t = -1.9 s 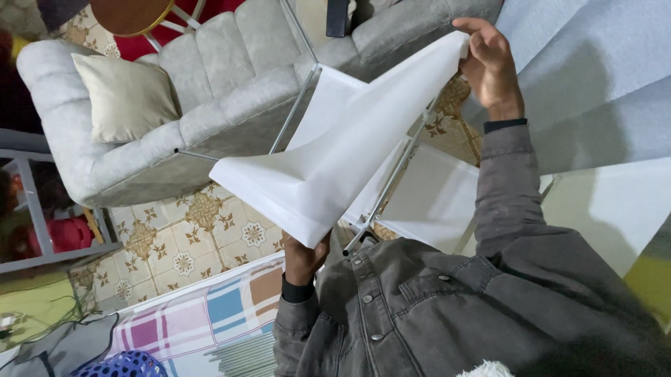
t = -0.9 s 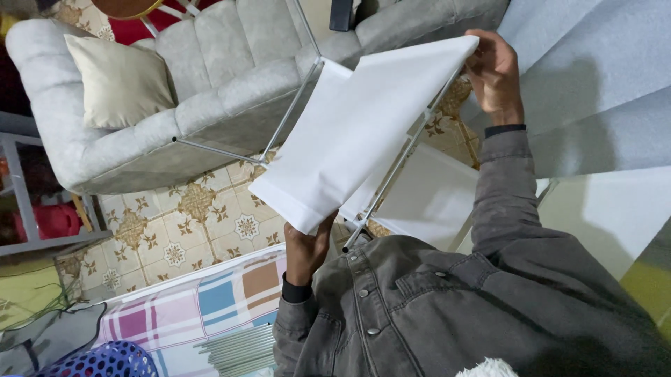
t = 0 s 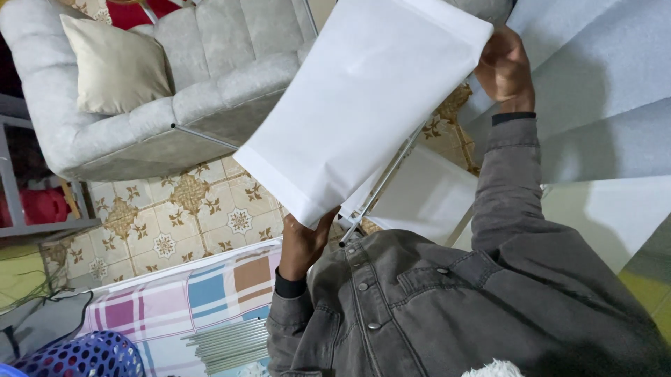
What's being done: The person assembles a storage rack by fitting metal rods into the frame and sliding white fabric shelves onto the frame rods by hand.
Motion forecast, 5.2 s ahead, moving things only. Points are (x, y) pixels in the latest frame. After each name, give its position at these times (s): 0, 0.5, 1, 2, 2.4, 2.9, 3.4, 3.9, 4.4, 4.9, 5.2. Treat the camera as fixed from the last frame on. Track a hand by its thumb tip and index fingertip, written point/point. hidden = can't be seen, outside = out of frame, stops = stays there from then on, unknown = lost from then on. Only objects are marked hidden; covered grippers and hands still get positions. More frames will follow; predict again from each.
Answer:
white fabric shelf panel: (362, 99) (349, 105) (364, 115) (357, 150) (344, 155) (336, 162) (341, 168) stops
left hand: (333, 212)/(335, 201) (335, 211)/(338, 200) (337, 212)/(337, 207) (312, 189)/(314, 192) (311, 193)/(315, 196) (312, 196)/(313, 200) (319, 205)/(325, 198) (322, 209)/(330, 206) (312, 204)/(326, 201) (312, 205)/(327, 203) (316, 208)/(327, 212)
right hand: (488, 57)/(482, 43) (473, 66)/(472, 31) (462, 70)/(464, 57) (382, 194)/(382, 206) (347, 246)/(349, 231) (345, 241)/(350, 226) (348, 242)/(354, 230) (346, 242)/(348, 227) (347, 241)/(349, 226) (345, 240)/(350, 225) (347, 239)/(354, 230)

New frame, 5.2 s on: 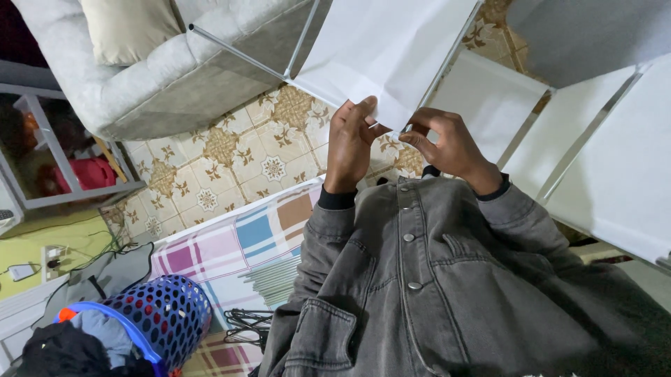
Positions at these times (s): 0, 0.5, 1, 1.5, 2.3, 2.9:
white fabric shelf panel: (398, 47) (392, 48) (396, 35) (397, 35) (405, 45) (431, 40)
left hand: (365, 104)/(377, 108) (389, 107)/(392, 112) (399, 116)/(396, 108) (378, 88)/(389, 85) (417, 142)/(418, 129) (413, 143)/(399, 101)
right hand: (400, 138)/(407, 128) (402, 137)/(402, 121) (420, 132)/(406, 103) (420, 121)/(409, 103) (420, 129)/(413, 112) (490, 38)/(472, 43)

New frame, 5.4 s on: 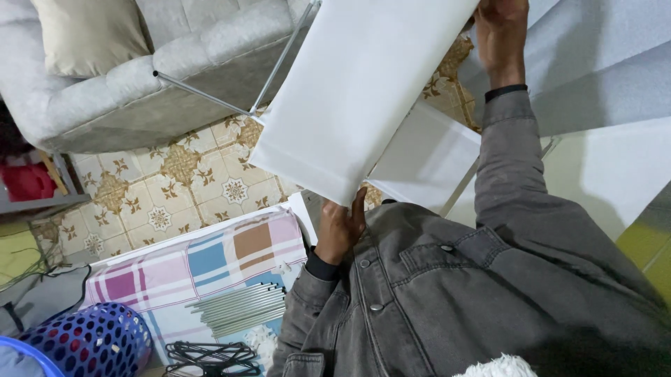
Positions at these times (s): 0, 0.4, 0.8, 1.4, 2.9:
white fabric shelf panel: (362, 84) (357, 87) (389, 92) (412, 93) (404, 112)
left hand: (362, 193)/(361, 188) (363, 200)/(355, 186) (364, 198)/(359, 185) (363, 193)/(361, 170) (355, 204)/(352, 191)
right hand: (477, 4)/outside (492, 1)/outside outside (474, 16)/(475, 14) (457, 54)/(455, 38)

